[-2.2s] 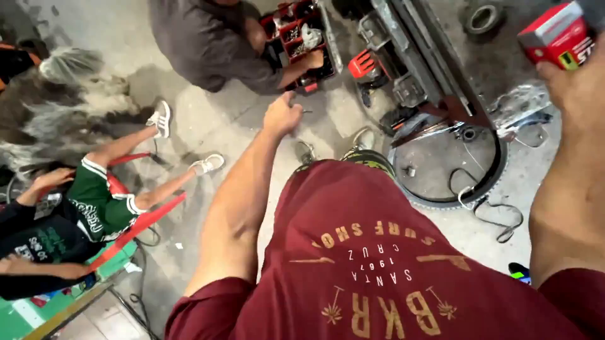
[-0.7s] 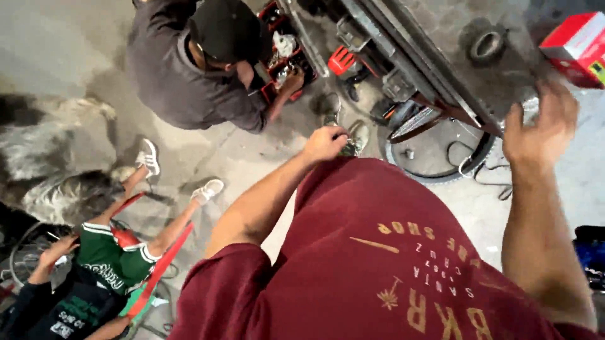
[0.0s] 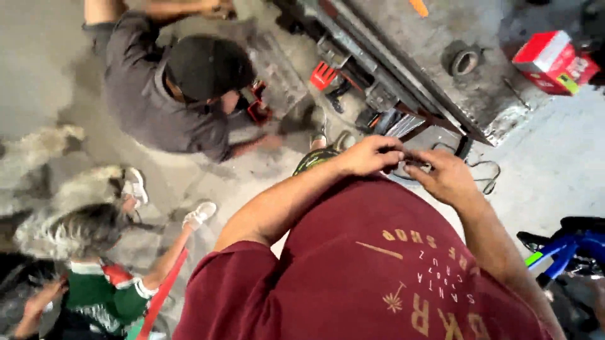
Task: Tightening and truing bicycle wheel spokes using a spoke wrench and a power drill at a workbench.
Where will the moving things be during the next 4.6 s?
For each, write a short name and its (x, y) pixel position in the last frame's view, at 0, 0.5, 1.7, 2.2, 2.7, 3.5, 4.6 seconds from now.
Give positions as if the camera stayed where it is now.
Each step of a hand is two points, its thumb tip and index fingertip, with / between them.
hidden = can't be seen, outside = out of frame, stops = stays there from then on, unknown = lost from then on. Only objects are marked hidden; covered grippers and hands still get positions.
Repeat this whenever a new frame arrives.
metal drill bit: (408, 159) (449, 157) (421, 199) (329, 265) (280, 308) (358, 259) (413, 23)
left hand: (401, 155)/(405, 157) (443, 151)/(446, 146) (327, 177)/(327, 174) (271, 268)/(270, 259) (222, 318)/(225, 310) (251, 267)/(253, 261) (339, 86)/(342, 83)
right hand: (409, 168)/(410, 155) (446, 170)/(445, 162) (419, 211)/(422, 196) (330, 272)/(330, 263) (278, 314)/(286, 307) (353, 265)/(360, 262) (411, 33)/(422, 34)

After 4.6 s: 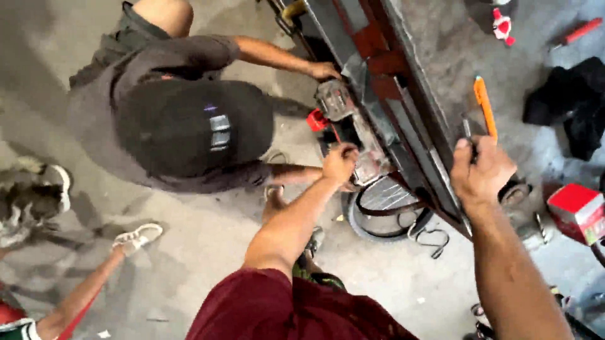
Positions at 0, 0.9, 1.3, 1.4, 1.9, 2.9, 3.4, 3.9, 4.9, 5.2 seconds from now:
yellow cordless drill: hidden hidden (286, 28) (272, 48) (295, 196) (557, 251) (537, 258) outside outside outside
metal drill bit: (468, 132) (505, 160) (521, 171) (500, 158) (467, 172) outside hidden hidden hidden hidden
left hand: (355, 150)/(357, 147) (302, 29)/(290, 14) (298, 46)/(293, 55) (285, 65)/(284, 72) (303, 224)/(297, 212) (531, 291)/(519, 251) (476, 257)/(476, 228) (466, 306)/(485, 293) outside outside

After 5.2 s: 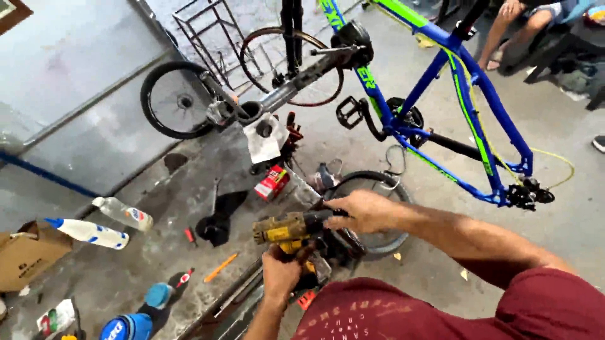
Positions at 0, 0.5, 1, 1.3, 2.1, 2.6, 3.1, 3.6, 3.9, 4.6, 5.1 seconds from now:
yellow cordless drill: (288, 230) (262, 226) (261, 227) (262, 235) (319, 272) (337, 280) (322, 254) (310, 285) (313, 294) outside outside
metal drill bit: hidden hidden hidden hidden hidden hidden (341, 227) (324, 249) (342, 260) (358, 310) outside
spoked wheel with bare red-brown rim: (304, 187) (304, 187) (304, 187) (304, 187) (304, 187) (304, 187) (304, 187) (338, 201) (359, 217) (376, 313) (371, 323)
left hand: (313, 246)/(301, 241) (285, 238)/(276, 243) (279, 243)/(266, 254) (286, 250)/(279, 253) (318, 290)/(324, 272) (337, 289)/(341, 279) (334, 255)/(332, 255) (326, 282)/(321, 284) (327, 297)/(325, 299) outside outside
right hand: (326, 226)/(325, 203) (301, 238)/(296, 194) (298, 242)/(297, 202) (292, 233)/(319, 258) (344, 294)/(351, 279) (371, 274)/(366, 271) (341, 223)/(335, 221) (349, 231)/(345, 222) (362, 254)/(360, 241) outside outside

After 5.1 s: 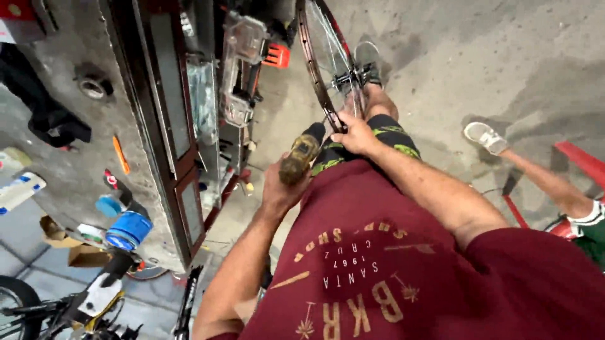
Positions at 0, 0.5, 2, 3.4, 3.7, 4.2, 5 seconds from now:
left hand: (310, 169)/(301, 166) (306, 162)/(299, 161) (313, 157)/(305, 160) (312, 168)/(302, 169) (311, 159)/(301, 163) (308, 167)/(297, 159) (298, 170)/(290, 154)
right hand: (328, 139)/(331, 120) (328, 138)/(335, 116) (325, 140)/(331, 132) (322, 151)/(305, 151) (322, 143)/(323, 108) (323, 142)/(332, 136) (324, 143)/(333, 138)

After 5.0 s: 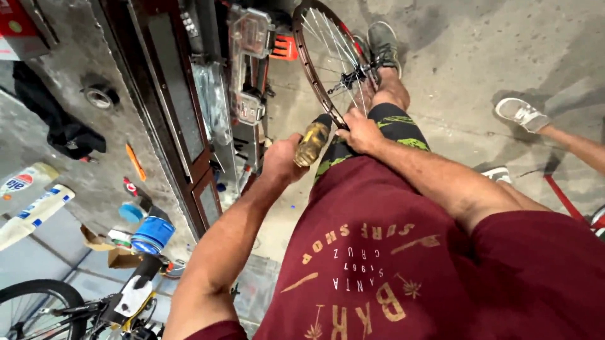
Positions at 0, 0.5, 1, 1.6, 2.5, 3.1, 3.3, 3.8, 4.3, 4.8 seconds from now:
yellow cordless drill: (313, 141) (313, 140) (310, 137) (312, 154) (314, 146) (308, 134) (313, 145) (317, 142) (307, 131) (295, 143)
metal drill bit: hidden hidden hidden hidden hidden hidden hidden hidden (333, 108) (315, 112)
left hand: (312, 165)/(302, 148) (314, 161)/(304, 146) (316, 152)/(307, 151) (316, 171)/(307, 156) (321, 161)/(310, 152) (329, 143)/(321, 147) (323, 155)/(311, 156) (320, 160)/(309, 154) (320, 151)/(311, 147) (303, 155)/(294, 151)
right hand: (338, 135)/(347, 128) (339, 134)/(348, 127) (323, 134)/(316, 101) (339, 145)/(317, 144) (336, 132)/(348, 126) (335, 132)/(346, 127) (335, 133)/(346, 127) (336, 131)/(348, 126) (335, 130)/(345, 126) (331, 133)/(341, 127)

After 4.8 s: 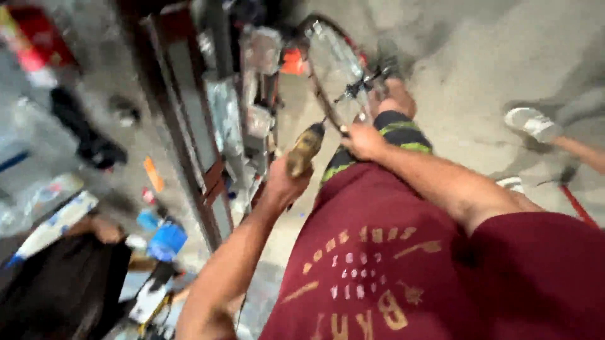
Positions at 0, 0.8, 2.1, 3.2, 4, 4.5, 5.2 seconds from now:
yellow cordless drill: (305, 149) (317, 143) (319, 143) (327, 139) (318, 150) (325, 141) (321, 152)
left hand: (313, 161)/(304, 157) (318, 160)/(310, 156) (322, 158)/(312, 152) (330, 156)/(321, 147) (325, 159)/(317, 155) (328, 167)/(318, 149) (323, 167)/(315, 157)

